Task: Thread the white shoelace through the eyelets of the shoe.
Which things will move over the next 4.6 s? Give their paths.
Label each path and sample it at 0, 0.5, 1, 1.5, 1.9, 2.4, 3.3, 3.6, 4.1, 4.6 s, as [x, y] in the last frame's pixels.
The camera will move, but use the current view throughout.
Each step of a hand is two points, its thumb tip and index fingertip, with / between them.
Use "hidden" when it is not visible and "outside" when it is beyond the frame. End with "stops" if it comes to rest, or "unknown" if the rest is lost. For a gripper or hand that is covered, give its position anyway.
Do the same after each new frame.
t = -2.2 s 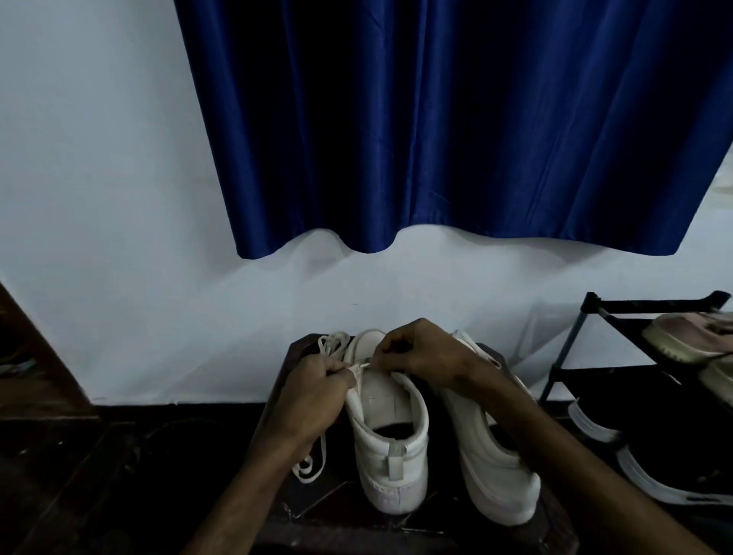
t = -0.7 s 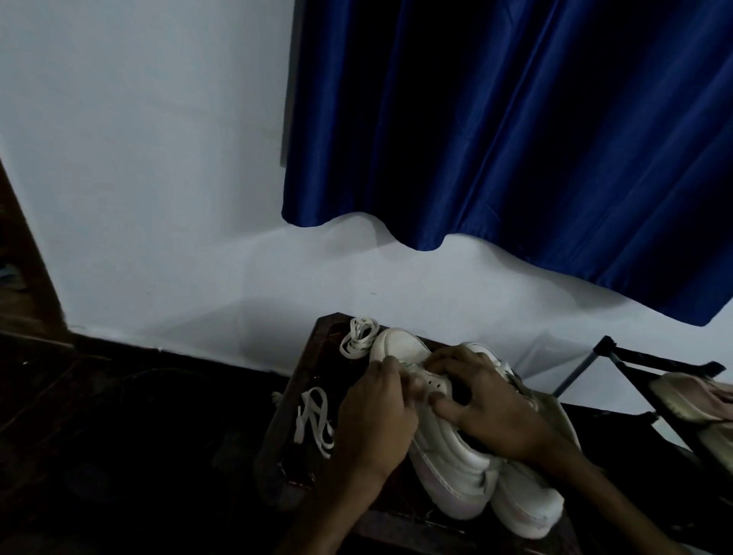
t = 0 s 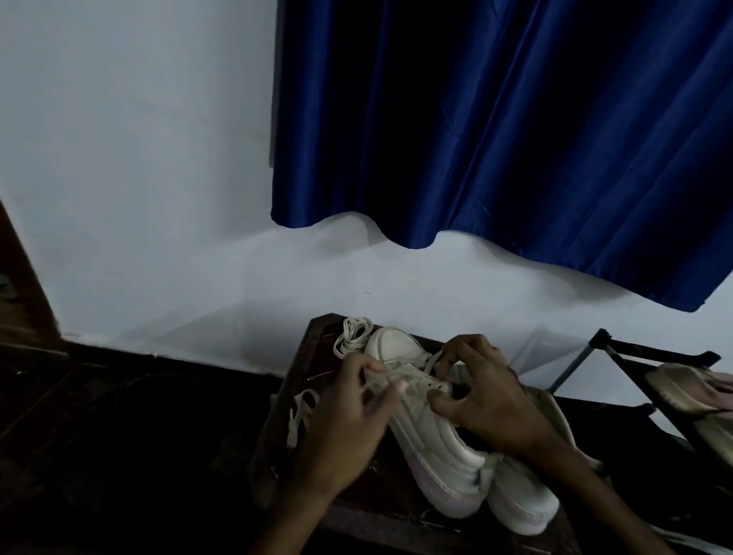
white sneaker: [433, 433] [427, 428] [432, 429] [425, 411] [425, 411] [425, 411] [438, 430] [440, 432] [417, 433] [365, 411]
loose white shoelace: [384, 380] [389, 396] [395, 415] [399, 388] [328, 398] [361, 406] [371, 470] [372, 470] [345, 477] [429, 369]
right hand: [428, 397]/[438, 378] [430, 397]/[444, 367] [434, 397]/[442, 368] [294, 439]/[275, 426] [321, 329]/[315, 318] [385, 272]/[385, 275] [461, 364]/[459, 379] [471, 367]/[464, 383] [451, 368]/[455, 399] [431, 373]/[431, 378]

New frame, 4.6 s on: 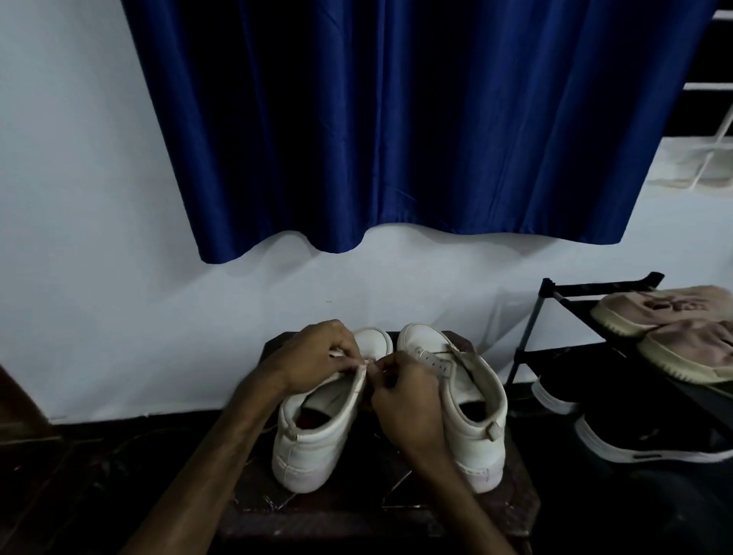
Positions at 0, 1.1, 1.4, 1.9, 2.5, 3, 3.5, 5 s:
white sneaker: [325, 418] [329, 423] [330, 425] [330, 429] [332, 415] [335, 413] [334, 414] [345, 427]
loose white shoelace: [364, 364] [375, 392] [368, 373] [362, 367] [370, 400] [370, 394] [369, 391] [348, 373]
left hand: [365, 359]/[362, 366] [348, 367]/[354, 369] [357, 372]/[361, 374] [354, 369]/[356, 354] [329, 347]/[349, 338] [327, 346]/[344, 335] [322, 349]/[334, 334] [305, 353]/[317, 377]
right hand: [367, 367]/[368, 372] [386, 404]/[392, 413] [375, 392]/[373, 380] [370, 379]/[373, 375] [395, 435]/[385, 418] [394, 428]/[385, 423] [392, 436]/[388, 426] [384, 373]/[386, 367]

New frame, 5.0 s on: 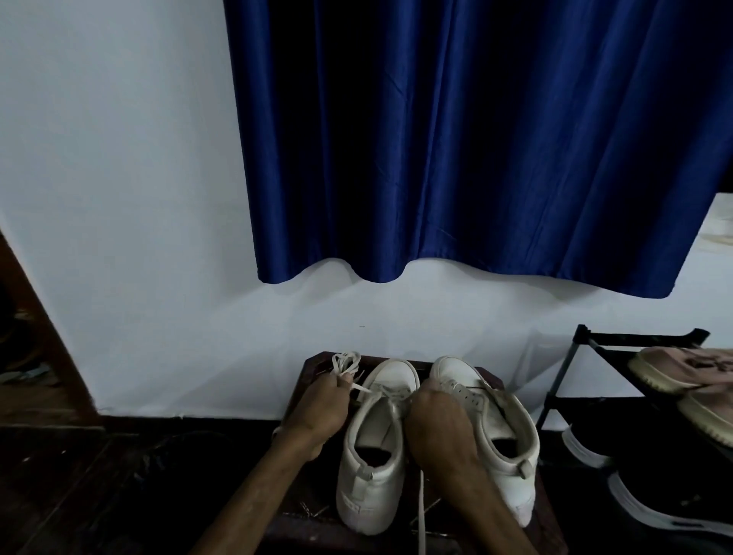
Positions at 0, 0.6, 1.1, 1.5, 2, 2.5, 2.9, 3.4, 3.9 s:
white sneaker: [376, 444] [376, 444] [376, 444] [376, 444] [376, 444] [381, 447] [381, 456] [400, 454] [408, 452]
loose white shoelace: [384, 395] [443, 314] [428, 332] [415, 362] [424, 374] [389, 374] [378, 386] [372, 383] [372, 405]
left hand: [346, 372]/[355, 396] [403, 299]/[417, 297] [383, 339]/[403, 355] [366, 339]/[387, 349] [413, 342]/[399, 326] [372, 387]/[365, 409] [353, 390]/[353, 416] [360, 389]/[377, 397] [371, 408]/[377, 417]
right hand: [418, 398]/[419, 392] [469, 211]/[466, 185] [498, 309]/[496, 271] [495, 343]/[489, 333] [410, 345]/[401, 360] [406, 366]/[399, 368] [380, 395]/[380, 394] [378, 393]/[385, 395] [389, 407]/[392, 400]

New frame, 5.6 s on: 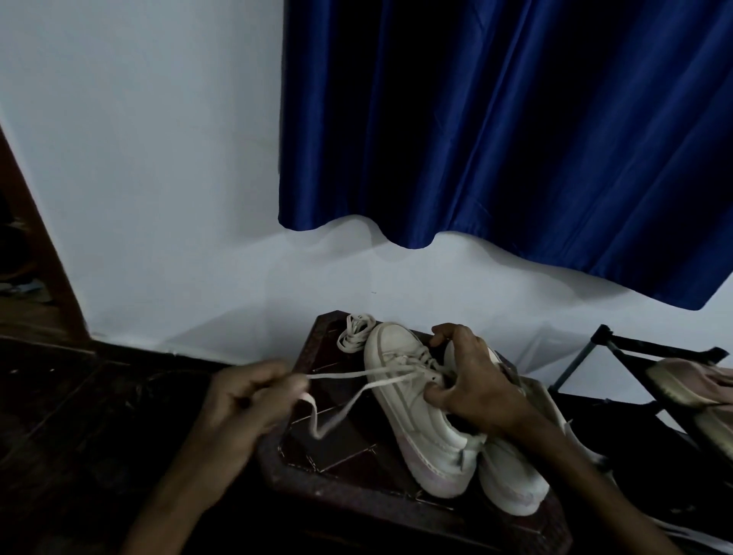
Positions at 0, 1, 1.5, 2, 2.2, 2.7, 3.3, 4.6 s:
white sneaker: [419, 414] [433, 408] [433, 408] [433, 408] [425, 408] [446, 415] [455, 418] [444, 424]
loose white shoelace: [355, 383] [342, 411] [292, 342] [314, 415] [356, 398] [305, 396] [305, 392] [437, 408]
left hand: [295, 386]/[283, 395] [308, 373]/[307, 367] [229, 259]/[264, 262] [317, 262]/[336, 268] [378, 303]/[388, 325] [438, 352]/[439, 362] [454, 361]/[437, 368] [428, 387]/[418, 370]
right hand: [429, 389]/[432, 345] [307, 340]/[315, 359] [315, 357]/[314, 368] [396, 336]/[386, 334] [437, 373]/[441, 369] [454, 357]/[446, 361] [458, 365]/[444, 364] [449, 430]/[456, 425]

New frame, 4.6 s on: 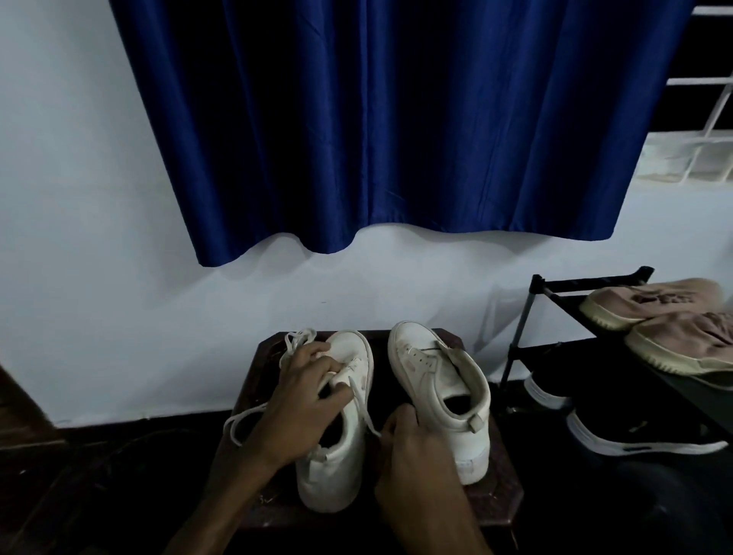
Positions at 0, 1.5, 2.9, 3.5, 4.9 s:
loose white shoelace: [362, 406] [353, 383] [352, 371] [385, 309] [369, 356]
left hand: [347, 388]/[350, 373] [356, 396]/[359, 374] [305, 360]/[326, 376] [308, 297]/[328, 300] [364, 304]/[355, 323]
right hand: [374, 425]/[384, 418] [364, 425]/[369, 407] [369, 386]/[377, 357] [375, 243]/[362, 229] [367, 309]/[363, 319]

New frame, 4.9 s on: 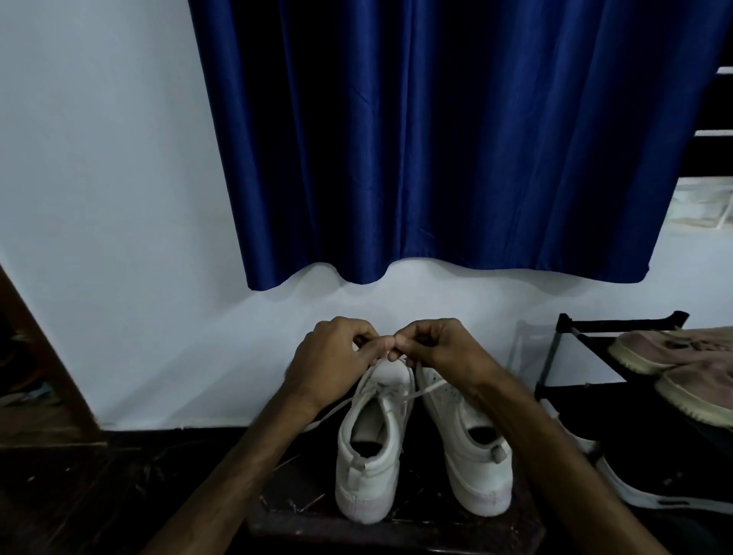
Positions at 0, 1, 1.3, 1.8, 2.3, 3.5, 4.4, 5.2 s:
white sneaker: [373, 437] [374, 451] [389, 448] [376, 444] [364, 440] [364, 438] [359, 435] [377, 440]
loose white shoelace: [395, 383] [363, 377] [367, 395] [337, 438] [361, 404] [310, 433] [326, 454] [346, 374]
left hand: [392, 335]/[383, 352] [360, 395]/[361, 394] [358, 402]/[365, 401] [304, 464]/[303, 470] [370, 404]/[368, 409] [268, 421]/[263, 463] [268, 414]/[271, 398] [344, 384]/[348, 378]
right hand: [395, 340]/[390, 349] [361, 385]/[368, 389] [369, 381]/[383, 393] [377, 421]/[381, 394] [375, 409]/[391, 401] [376, 410]/[394, 411] [375, 409]/[396, 413] [354, 305]/[332, 316]

